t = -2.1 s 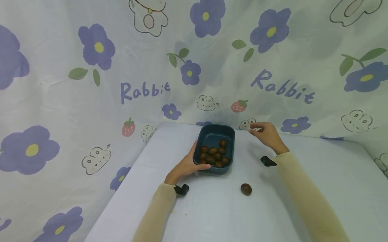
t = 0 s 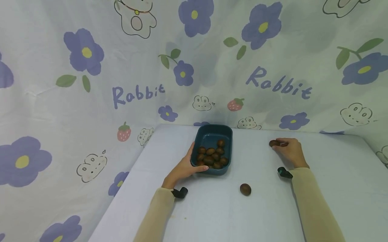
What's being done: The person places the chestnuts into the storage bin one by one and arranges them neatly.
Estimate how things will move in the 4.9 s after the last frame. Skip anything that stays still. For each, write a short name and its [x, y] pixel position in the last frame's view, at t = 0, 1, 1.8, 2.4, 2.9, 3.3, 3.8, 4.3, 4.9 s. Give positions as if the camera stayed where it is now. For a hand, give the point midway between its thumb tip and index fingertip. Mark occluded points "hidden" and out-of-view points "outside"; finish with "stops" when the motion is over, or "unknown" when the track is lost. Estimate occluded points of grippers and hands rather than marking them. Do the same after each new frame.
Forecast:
brown chestnut: [274, 143] [269, 141] [256, 136] [247, 136] [234, 141] [226, 145] [225, 148] stops
right hand: [270, 144] [265, 142] [252, 137] [244, 137] [230, 142] [222, 147] [218, 151] stops

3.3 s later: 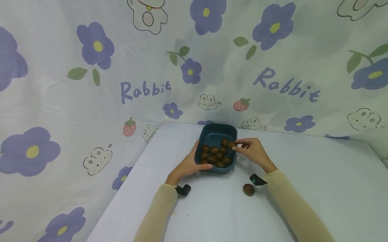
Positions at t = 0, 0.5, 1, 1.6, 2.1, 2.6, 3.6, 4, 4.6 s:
brown chestnut: [231, 145] [230, 148] [230, 149] [228, 148] [227, 153] stops
right hand: [228, 146] [223, 150] [222, 153] [221, 152] [232, 148] [248, 160] [246, 186] [242, 192] [244, 192]

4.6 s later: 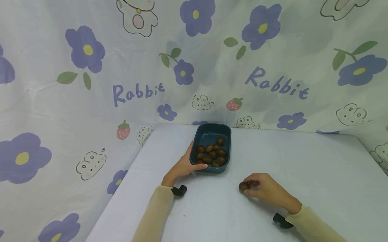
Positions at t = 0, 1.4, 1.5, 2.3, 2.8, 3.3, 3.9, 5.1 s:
brown chestnut: [244, 187] [241, 144] [238, 142] [226, 137] [223, 139] [224, 140] [222, 145] [223, 144]
right hand: [239, 190] [238, 145] [235, 143] [219, 137] [218, 139] [217, 143] stops

